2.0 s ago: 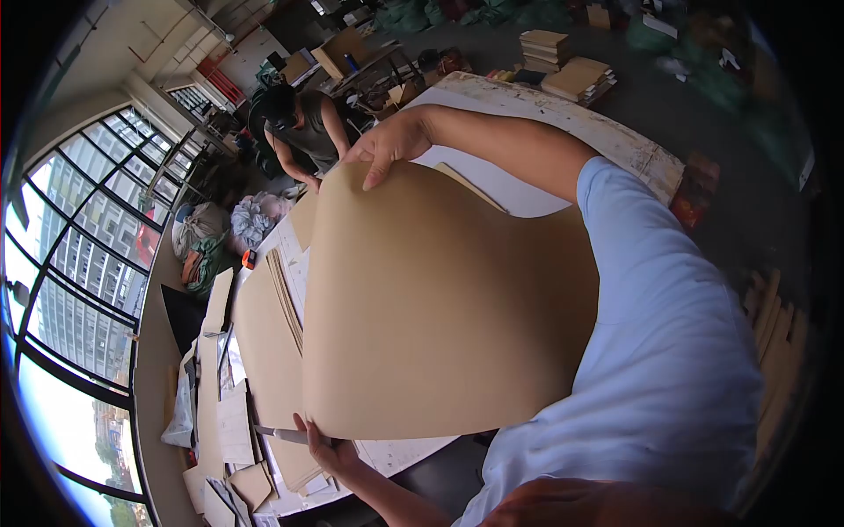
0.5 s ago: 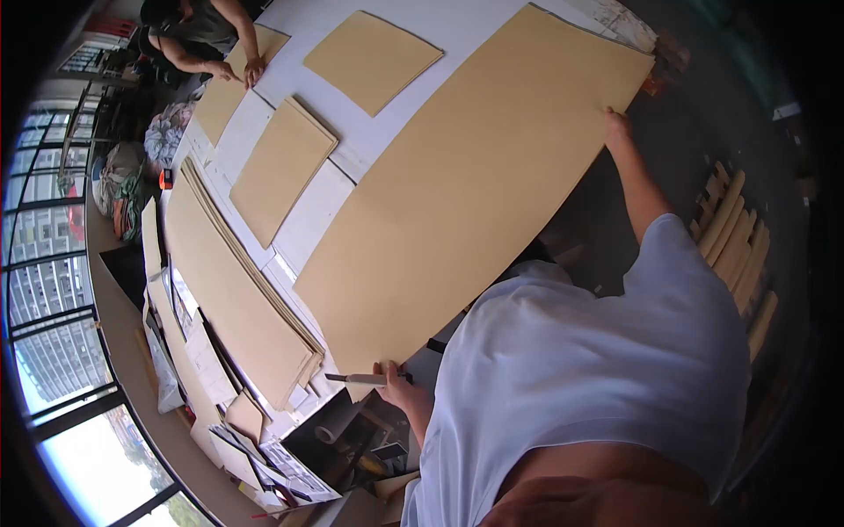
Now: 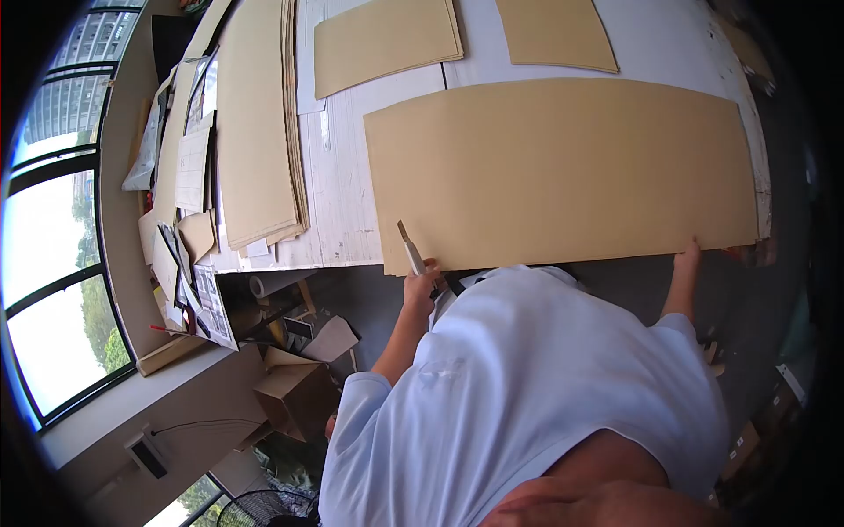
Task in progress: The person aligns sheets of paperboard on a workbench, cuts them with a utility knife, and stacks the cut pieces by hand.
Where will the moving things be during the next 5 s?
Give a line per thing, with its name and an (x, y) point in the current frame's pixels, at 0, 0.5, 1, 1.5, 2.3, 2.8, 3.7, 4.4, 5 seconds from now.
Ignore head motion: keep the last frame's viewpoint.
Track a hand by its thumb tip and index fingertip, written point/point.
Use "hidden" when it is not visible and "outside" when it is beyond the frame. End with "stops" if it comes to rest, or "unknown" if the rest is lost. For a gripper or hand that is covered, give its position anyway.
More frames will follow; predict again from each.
utility knife: (413, 252) (375, 242) (375, 227) (365, 222) (376, 236) (382, 231) (377, 228) stops
large tan paperboard sheets: (567, 171) (544, 174) (536, 175) stops
left hand: (437, 269)/(431, 262) (388, 257)/(386, 256) (393, 249)/(390, 248) (385, 231)/(394, 231) (390, 250)/(392, 252) (396, 248)/(396, 251) (392, 245)/(390, 246) stops
right hand: (695, 234)/(689, 233) (634, 242)/(633, 244) (614, 243)/(614, 249) (558, 240)/(560, 251) (555, 238)/(561, 253) (557, 243)/(562, 253) (537, 244)/(534, 260) stops

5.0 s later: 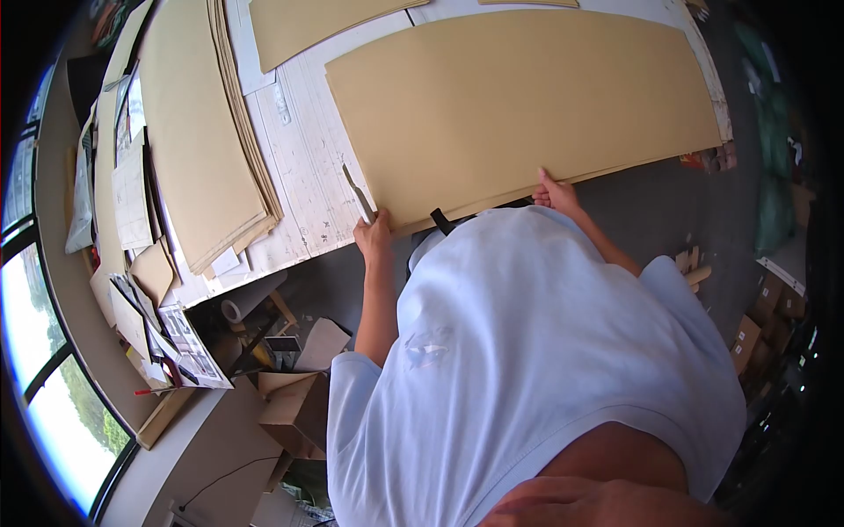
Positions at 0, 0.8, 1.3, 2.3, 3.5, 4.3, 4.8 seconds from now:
large tan paperboard sheets: (527, 105) (555, 105) (571, 98) (580, 95) stops
left hand: (383, 209)/(382, 211) (386, 219)/(383, 224) (378, 222)/(375, 229) (378, 219)/(376, 223) (378, 224)/(377, 229) stops
right hand: (539, 170)/(538, 190) (549, 172)/(543, 184) (596, 156)/(589, 163) (613, 150)/(608, 154) (631, 158)/(627, 154) stops

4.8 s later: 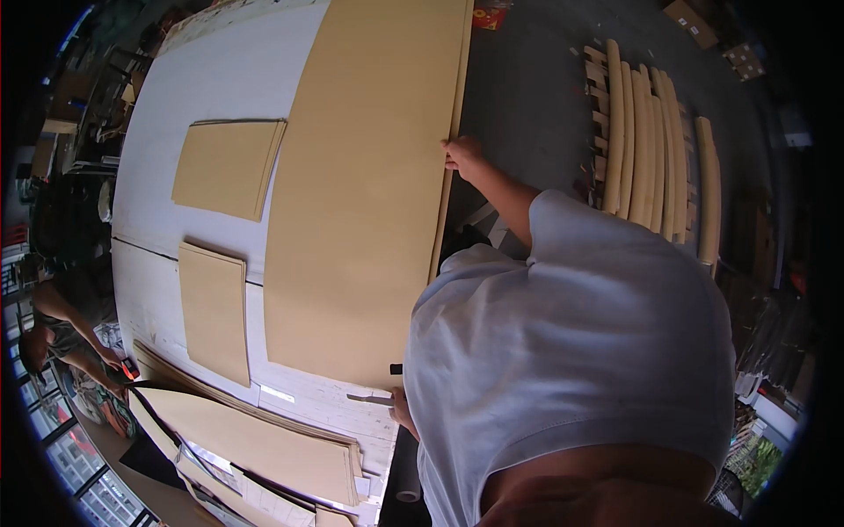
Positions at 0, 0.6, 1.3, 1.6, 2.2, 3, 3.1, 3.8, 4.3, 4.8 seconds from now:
utility knife: (373, 399) (373, 401) (375, 401) (378, 405) (379, 402) (378, 411) (378, 414) (392, 425) (387, 425) (385, 427)
large tan paperboard sheets: (365, 171) (367, 171) (367, 182) (364, 194) (368, 193) (354, 203) (352, 206) (353, 223) (349, 227) (357, 220)
left hand: (396, 389)/(404, 393) (398, 390)/(405, 396) (396, 389)/(401, 390) (397, 389)/(397, 390) (393, 390)/(397, 388) (389, 399)/(393, 398) (388, 402)/(391, 400) (397, 409)/(399, 409) stops
right hand: (440, 140)/(443, 145) (448, 145)/(455, 149) (443, 141)/(448, 146) (444, 138)/(449, 143) (443, 132)/(445, 137) (444, 133)/(444, 135) (443, 136)/(442, 139) (440, 145)/(439, 148) (435, 150)/(437, 154) (433, 156)/(436, 161)

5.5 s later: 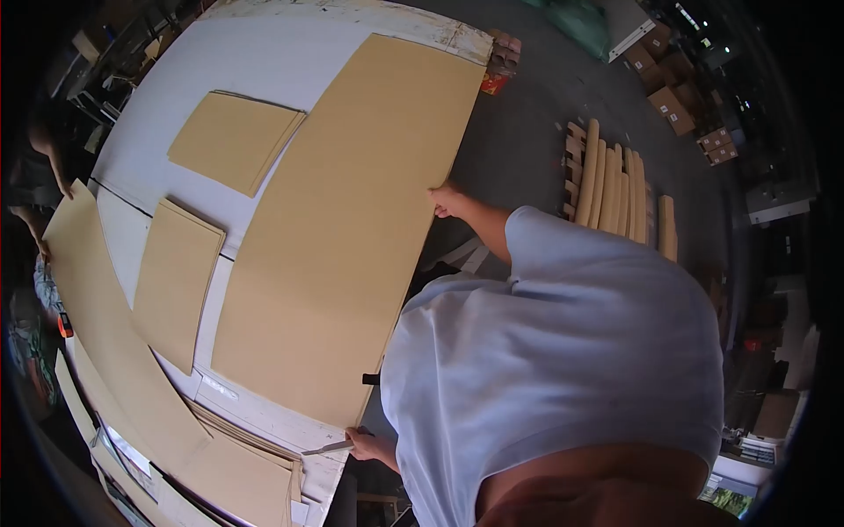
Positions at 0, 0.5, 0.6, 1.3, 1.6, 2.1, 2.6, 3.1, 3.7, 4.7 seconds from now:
utility knife: (331, 448) (332, 446) (332, 446) (342, 452) (269, 321) (238, 267) (238, 264) (265, 280) (435, 377) (288, 463)
large tan paperboard sheets: (356, 217) (347, 229) (347, 233) (346, 228) (343, 214) stops
small tan paperboard panels: hidden hidden hidden hidden hidden hidden hidden hidden (299, 349) (255, 389)
left hand: (348, 426)/(350, 427) (348, 427)/(350, 427) (348, 428)/(349, 428) (348, 432)/(355, 433) (285, 318)/(268, 331) (252, 274)/(236, 270) (256, 272)/(237, 268) (286, 289)/(262, 283) (447, 365)/(445, 375) (297, 450)/(303, 459)
right hand: (424, 188)/(426, 196) (425, 188)/(430, 198) (426, 188)/(432, 198) (292, 229)/(302, 219) (257, 265)/(250, 260) (256, 260)/(250, 259) (254, 257)/(242, 259) (246, 263)/(236, 266) (245, 259)/(235, 267) (249, 310)/(240, 296)

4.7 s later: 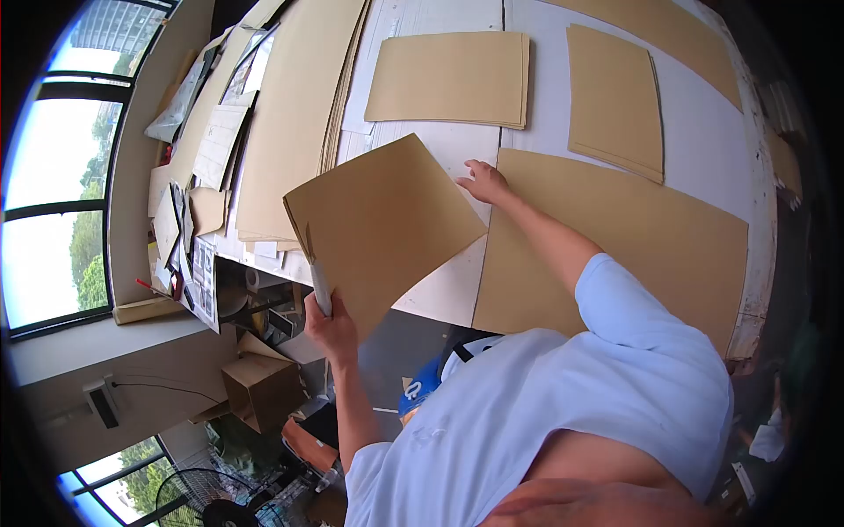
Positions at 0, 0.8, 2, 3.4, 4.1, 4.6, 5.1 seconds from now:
utility knife: (319, 282) (344, 53) (397, 284) (466, 294) (439, 297) (370, 274) (358, 267)
large tan paperboard sheets: (613, 250) (613, 250) (607, 262) (629, 274) (604, 265) (538, 239) (522, 232)
small tan paperboard panels: (382, 231) (442, 61) (454, 87) stops
left hand: (335, 289)/(328, 294) (355, 67)/(353, 69) (416, 298)/(413, 296) (485, 312)/(479, 313) (459, 314)/(455, 315) (383, 290)/(382, 292) (368, 284)/(368, 287)
right hand: (458, 179)/(468, 162) (513, 46)/(516, 46) (596, 271)/(601, 266) (599, 288)/(604, 283) (652, 337)/(648, 328) (599, 324)/(594, 322) (581, 318)/(577, 318)

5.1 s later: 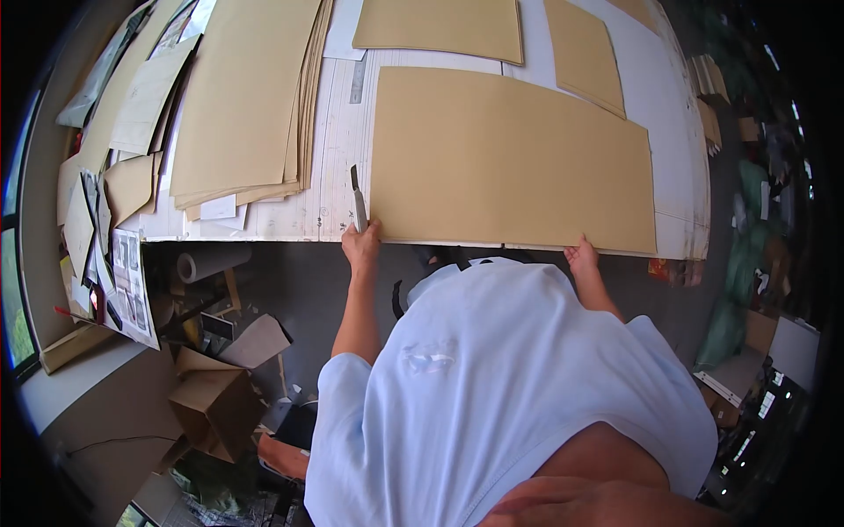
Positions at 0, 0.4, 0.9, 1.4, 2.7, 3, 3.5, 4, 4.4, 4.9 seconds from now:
utility knife: (359, 203) (361, 203) (417, 225) (420, 216) (481, 124) (510, 85) (515, 85) (509, 85) (511, 170) (445, 291)
large tan paperboard sheets: (517, 158) (518, 158) (511, 157) (516, 162) (557, 160) stops
left hand: (375, 221)/(371, 226) (375, 222)/(372, 230) (411, 235)/(404, 226) (416, 231)/(411, 225) (495, 139)/(473, 128) (514, 102)/(504, 88) (519, 102)/(511, 85) (514, 104)/(506, 84) (520, 195)/(509, 164) (471, 282)/(461, 291)
right hand: (581, 231)/(575, 233) (581, 230)/(575, 233) (582, 230)/(574, 233) (579, 231)/(570, 236) (520, 113)/(516, 102) (522, 112)/(515, 99) (521, 113)/(514, 100) (507, 88)/(497, 79) (508, 88)/(496, 80) (500, 76)/(490, 70)

